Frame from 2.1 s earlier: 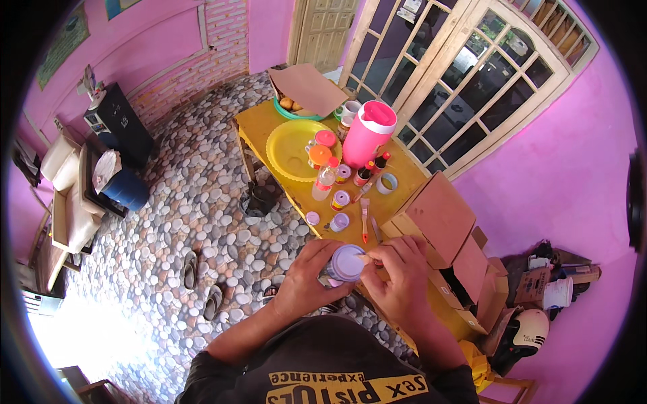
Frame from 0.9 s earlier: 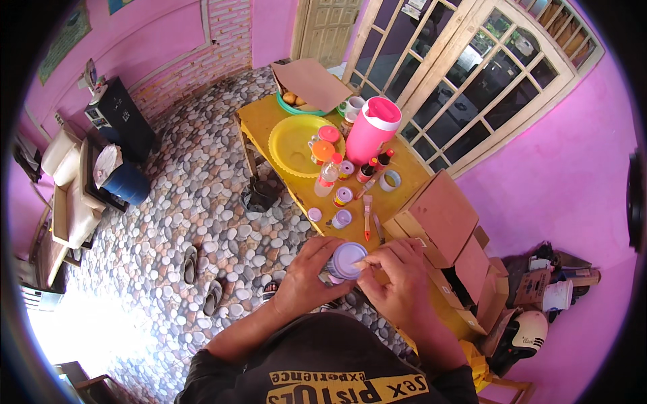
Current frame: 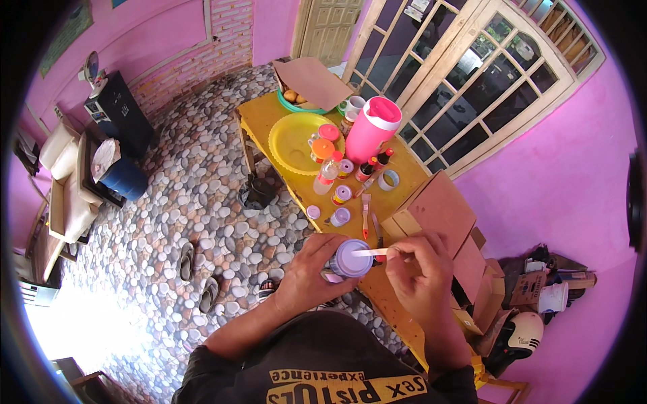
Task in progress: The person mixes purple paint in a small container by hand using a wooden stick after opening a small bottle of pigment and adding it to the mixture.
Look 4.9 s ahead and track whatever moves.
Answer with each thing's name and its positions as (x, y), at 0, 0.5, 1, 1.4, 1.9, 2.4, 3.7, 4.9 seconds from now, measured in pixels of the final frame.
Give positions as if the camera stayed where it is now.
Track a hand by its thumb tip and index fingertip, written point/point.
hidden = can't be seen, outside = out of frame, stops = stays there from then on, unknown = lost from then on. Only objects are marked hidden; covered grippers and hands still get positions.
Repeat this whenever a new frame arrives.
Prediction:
wooden stirring stick: (373, 252) (382, 252) (353, 277) (360, 279) (367, 270) (358, 260) (355, 261) (368, 257)
right hand: (391, 254)/(399, 251) (400, 256)/(408, 252) (364, 288)/(362, 281) (378, 287)/(380, 282) (383, 276)/(387, 268) (366, 269)/(368, 264) (362, 268)/(366, 262) (371, 263)/(379, 257)

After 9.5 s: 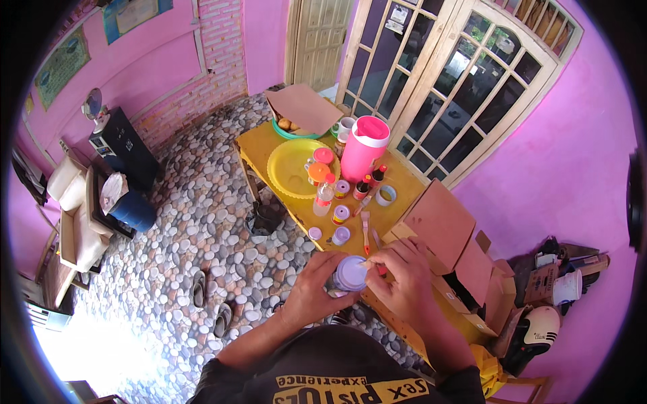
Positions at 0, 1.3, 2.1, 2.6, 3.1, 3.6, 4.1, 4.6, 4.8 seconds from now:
small can of purple paint: (350, 275) (354, 273) (352, 279) (350, 279) (349, 282) (333, 279) (315, 281) (303, 283) (304, 284)
wooden stirring stick: (367, 265) (372, 266) (366, 279) (367, 277) (363, 264) (348, 261) (327, 265) (314, 267) (316, 267)
small dark pigment bottle with red cap: (380, 270) (380, 270) (380, 270) (380, 270) (380, 270) (380, 270) (370, 271) (357, 240) (358, 240)
left hand: (356, 293)/(351, 258) (360, 292)/(351, 255) (358, 297)/(350, 261) (355, 296)/(348, 261) (354, 298)/(348, 263) (345, 295)/(335, 262) (327, 296)/(313, 265) (319, 297)/(300, 269) (319, 296)/(300, 268)
right hand: (371, 270)/(376, 265) (390, 269)/(395, 264) (373, 284)/(378, 280) (371, 280)/(376, 276) (369, 266)/(373, 259) (386, 263)/(397, 244) (373, 271)/(380, 266) (358, 236)/(367, 233) (355, 237)/(366, 231)

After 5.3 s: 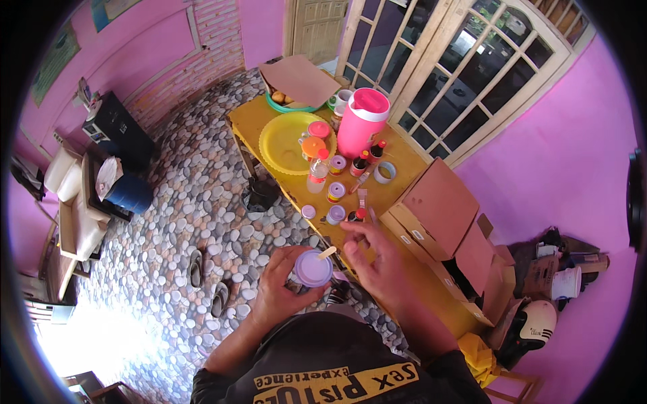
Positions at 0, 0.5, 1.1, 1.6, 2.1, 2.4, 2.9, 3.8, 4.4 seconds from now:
small can of purple paint: (311, 269) (319, 277) (320, 280) (326, 282) (328, 282) (328, 282) (330, 281) (334, 277) (338, 277)
wooden stirring stick: (327, 252) (326, 273) hidden hidden hidden hidden hidden (342, 274) (363, 280)
left hand: (325, 285)/(309, 253) (329, 294)/(321, 261) (330, 297)/(325, 265) (334, 300)/(330, 266) stops
right hand: (342, 247)/(345, 229) (330, 282)/(333, 271) (327, 289)/(325, 278) (339, 292)/(338, 287) (345, 296)/(341, 286) (344, 282)/(344, 276) (344, 284)/(346, 276) (347, 276)/(347, 269) (382, 280)/(388, 270)

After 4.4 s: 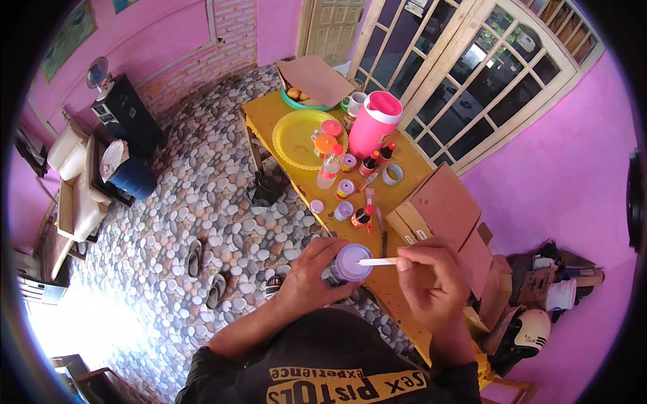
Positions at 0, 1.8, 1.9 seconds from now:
wooden stirring stick: (381, 262) (360, 262) (362, 260)
right hand: (398, 263)/(406, 252) (367, 263)/(367, 253) (372, 261)/(372, 253)

